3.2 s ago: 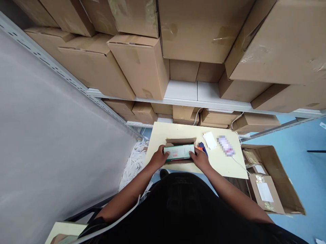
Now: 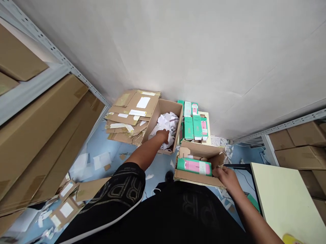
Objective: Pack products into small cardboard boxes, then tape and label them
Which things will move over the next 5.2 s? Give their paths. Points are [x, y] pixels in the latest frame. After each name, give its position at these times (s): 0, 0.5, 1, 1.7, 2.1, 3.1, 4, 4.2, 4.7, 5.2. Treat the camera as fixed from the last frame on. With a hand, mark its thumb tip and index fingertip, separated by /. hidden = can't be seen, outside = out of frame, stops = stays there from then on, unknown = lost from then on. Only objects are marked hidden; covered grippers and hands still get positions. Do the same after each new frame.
small cardboard box: [200, 165] [193, 163] [192, 163] [193, 156] [197, 159] [311, 213] [296, 195] [296, 193] [300, 198] [299, 199]
white packing paper piece: hidden hidden hidden [183, 152] [198, 161] [198, 161] hidden hidden hidden hidden
right hand: [217, 168]/[216, 173] [210, 165]/[210, 172] [210, 166]/[209, 173] [211, 164]/[210, 170] [213, 168]/[213, 175] outside [297, 210]/[304, 213] [299, 208]/[306, 215] [298, 208]/[307, 217] [302, 242]/outside

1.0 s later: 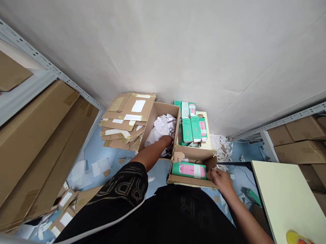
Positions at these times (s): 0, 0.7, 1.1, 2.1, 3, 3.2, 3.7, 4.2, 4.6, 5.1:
small cardboard box: [193, 167] [193, 161] [198, 165] [315, 213] [299, 192] [299, 191] [303, 196] [301, 196] [307, 195] [301, 189]
blue and orange tape dispenser: [298, 239] [298, 239] [298, 239] [298, 239] [298, 239] [298, 239] [298, 239] [298, 232] outside [314, 195]
white packing paper piece: hidden [183, 158] [199, 166] [199, 166] hidden hidden hidden hidden hidden hidden
left hand: [175, 145]/[174, 141] [184, 160]/[188, 156] [181, 158]/[187, 150] [303, 192]/[290, 179] [290, 178]/[294, 174] [305, 174]/[296, 175] [304, 184]/[299, 183] [301, 190]/[301, 193] [318, 189]/[304, 190] [318, 186]/[307, 186]
right hand: [211, 170]/[210, 177] [212, 168]/[211, 174] [215, 172]/[215, 179] outside [301, 208]/[307, 210] [303, 205]/[310, 212] [301, 206]/[310, 214] [306, 239]/[306, 243] outside [320, 208]/outside

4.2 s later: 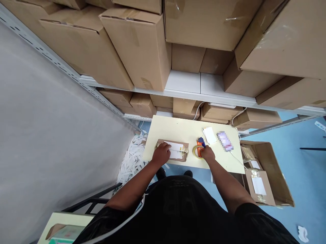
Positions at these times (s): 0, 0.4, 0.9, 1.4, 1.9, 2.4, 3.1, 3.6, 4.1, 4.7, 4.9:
blue and orange tape dispenser: [199, 148] [192, 145] [171, 147] [167, 148] [169, 150] [168, 149] [207, 155] [198, 158] [201, 155] [200, 149] [200, 149]
left hand: [169, 150]/[172, 148] [166, 142]/[169, 147] [164, 141]/[166, 144] [160, 146]/[161, 148] [155, 146]/[157, 146] [165, 159]/[163, 144] [167, 157]/[164, 143] [167, 157]/[164, 142] [160, 157]/[154, 142] [161, 154]/[161, 149] [161, 145]/[160, 150]
right hand: [201, 150]/[204, 149] [196, 151]/[197, 143] [178, 153]/[175, 145] [175, 155]/[171, 146] [176, 156]/[173, 149] [175, 155]/[170, 145] [217, 162]/[207, 151] [198, 159]/[193, 151] [205, 156]/[203, 153] [186, 150]/[188, 146] [185, 143]/[186, 145]

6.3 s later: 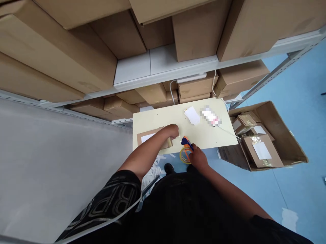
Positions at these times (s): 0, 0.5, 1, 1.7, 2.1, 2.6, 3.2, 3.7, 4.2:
small cardboard box: [153, 139] [149, 142] [149, 145] [149, 137] [148, 133] [149, 135] [152, 133] [152, 135] [151, 140]
blue and orange tape dispenser: [186, 150] [172, 163] [169, 165] [168, 130] [168, 160] [173, 138] [173, 139] [177, 144] [176, 135]
left hand: [179, 137]/[177, 135] [171, 140]/[173, 137] [136, 158]/[139, 140] [158, 152]/[154, 135] [161, 145]/[153, 132] [157, 146]/[156, 131] [165, 150]/[158, 134] [163, 148]/[159, 133] [160, 151]/[161, 136]
right hand: [193, 153]/[192, 145] [180, 165]/[178, 160] [178, 167]/[176, 161] [174, 132]/[174, 128] [173, 161]/[173, 155] [178, 140]/[178, 135] [177, 142]/[177, 137] [180, 148]/[181, 142] [181, 138]/[180, 133]

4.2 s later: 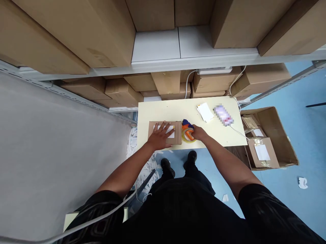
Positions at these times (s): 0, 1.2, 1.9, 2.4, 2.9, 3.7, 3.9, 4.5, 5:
blue and orange tape dispenser: [187, 131] [184, 153] [202, 138] [196, 103] [171, 44] [171, 41] stops
left hand: [172, 146]/[174, 130] [175, 141]/[173, 124] [174, 141]/[173, 124] [173, 143]/[172, 125] [160, 141]/[162, 130] [149, 136]/[152, 136] [149, 129]/[152, 132] [149, 129]/[146, 132] [199, 123]/[197, 123]
right hand: [193, 134]/[191, 129] [189, 150]/[183, 145] [209, 140]/[205, 137] [199, 105]/[200, 99] [172, 37]/[181, 41] [178, 126]/[179, 132] [178, 124]/[180, 132] [188, 130]/[185, 134] [205, 137]/[204, 140]

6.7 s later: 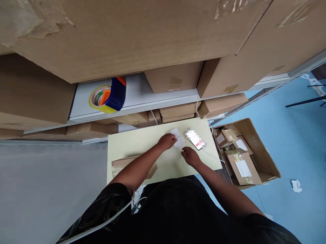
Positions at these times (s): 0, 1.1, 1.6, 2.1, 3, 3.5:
white shipping label: [178, 138] [143, 131] [152, 146] [105, 186] [95, 196] [101, 193]
left hand: [176, 139]/[174, 141] [141, 131]/[142, 134] [128, 165]/[133, 164] [80, 225]/[91, 217] [86, 214]/[89, 214] [88, 206]/[91, 206]
right hand: [183, 152]/[182, 150] [171, 140]/[176, 129] [149, 154]/[152, 154] [92, 206]/[104, 193] [107, 197]/[122, 179] [106, 190]/[106, 194]

